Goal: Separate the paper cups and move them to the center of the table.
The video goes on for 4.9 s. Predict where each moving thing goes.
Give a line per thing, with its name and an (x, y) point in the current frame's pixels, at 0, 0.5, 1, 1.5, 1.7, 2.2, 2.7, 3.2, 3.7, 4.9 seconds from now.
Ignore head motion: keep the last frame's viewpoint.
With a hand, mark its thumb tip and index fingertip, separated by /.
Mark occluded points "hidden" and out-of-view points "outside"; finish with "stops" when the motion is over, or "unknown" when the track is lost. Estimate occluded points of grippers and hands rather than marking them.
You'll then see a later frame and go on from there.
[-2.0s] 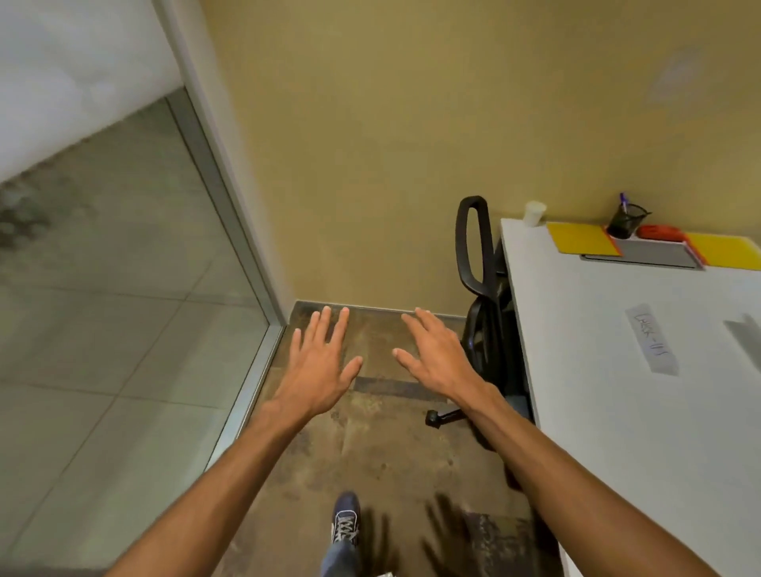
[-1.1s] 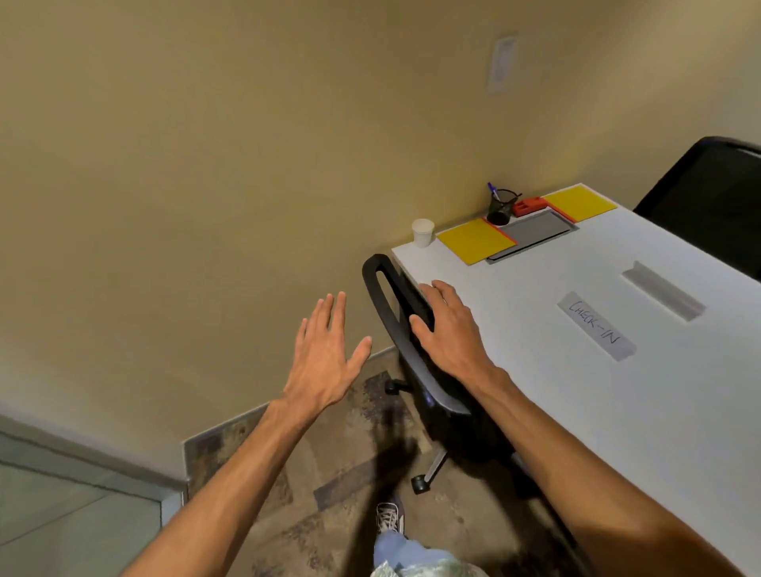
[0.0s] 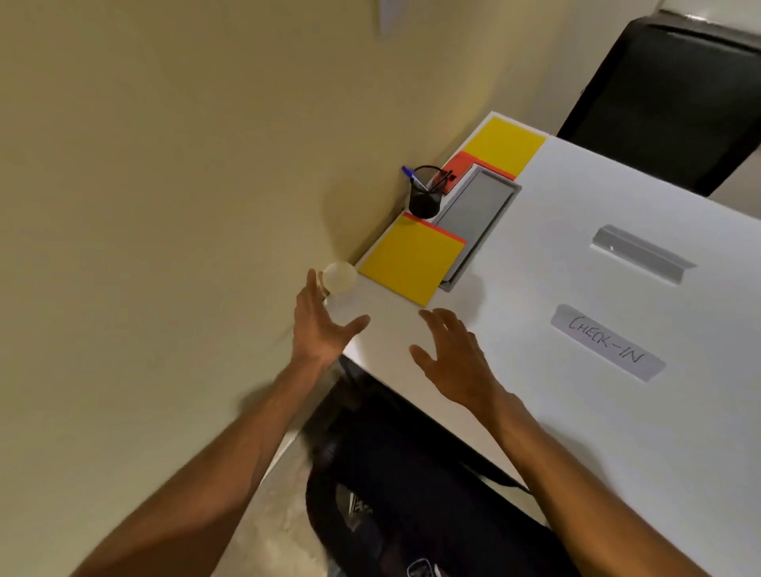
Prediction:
white paper cup: (339, 282) (340, 282) (360, 282) (465, 326) (525, 370) (680, 528) outside outside outside (740, 394)
white paper cup: (339, 276) (339, 275) (360, 273) (453, 302) (509, 346) (679, 474) outside outside (738, 416) (705, 376)
left hand: (370, 317)/(310, 272) (366, 279)/(320, 269) (376, 282)/(343, 263) (470, 326)/(449, 280) (534, 380)/(507, 324) (729, 534)/(686, 446) outside outside outside/(753, 400) outside/(713, 359)
right hand: (414, 344)/(424, 310) (400, 336)/(413, 308) (412, 333)/(425, 308) (438, 349)/(481, 297) (487, 369)/(527, 332) (639, 540)/(697, 494) outside outside outside (706, 407)/(732, 385)

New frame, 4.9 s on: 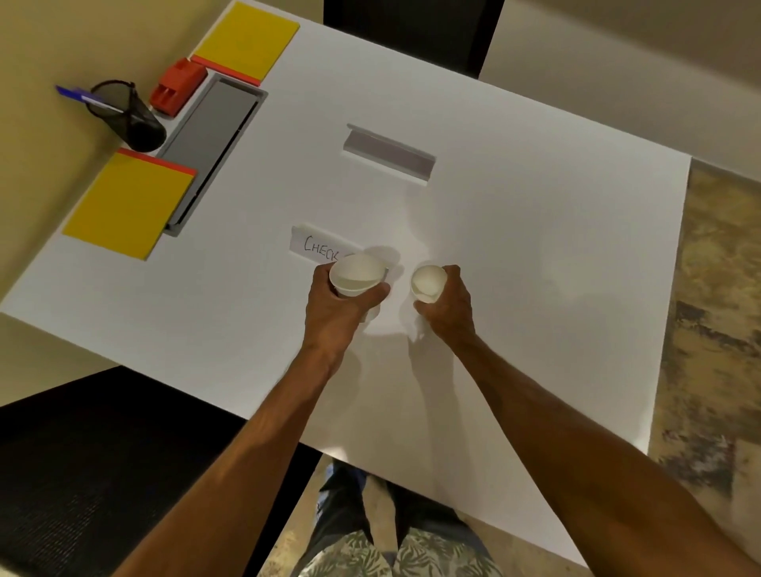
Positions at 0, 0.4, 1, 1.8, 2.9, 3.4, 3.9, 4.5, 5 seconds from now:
white paper cup: (358, 281) (359, 283) (473, 317) outside outside outside outside outside outside
left hand: (388, 288)/(352, 263) (390, 291)/(351, 264) (506, 357)/(476, 294) outside outside outside outside outside outside
right hand: (415, 304)/(440, 277) (414, 308)/(448, 269) (451, 364)/(482, 304) outside outside outside outside outside outside

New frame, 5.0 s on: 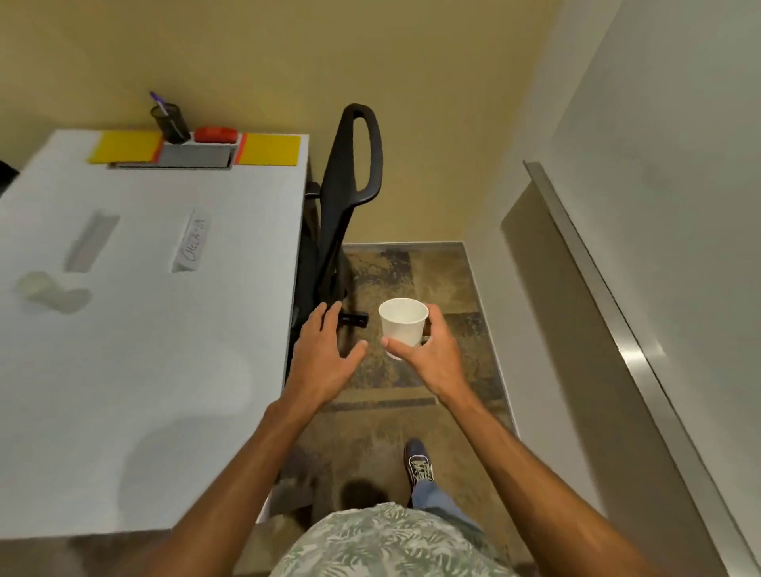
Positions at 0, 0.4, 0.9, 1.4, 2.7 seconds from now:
white paper cup: (403, 325) (364, 272) (256, 250) (183, 252) (161, 279)
left hand: (367, 339)/(336, 300) (330, 298)/(290, 280) (240, 287)/(194, 281) (177, 280)/(130, 280) (165, 296)/(123, 308)
right hand: (385, 342)/(411, 311) (358, 296)/(364, 258) (254, 272)/(252, 232) (187, 270)/(182, 241) (178, 291)/(159, 263)

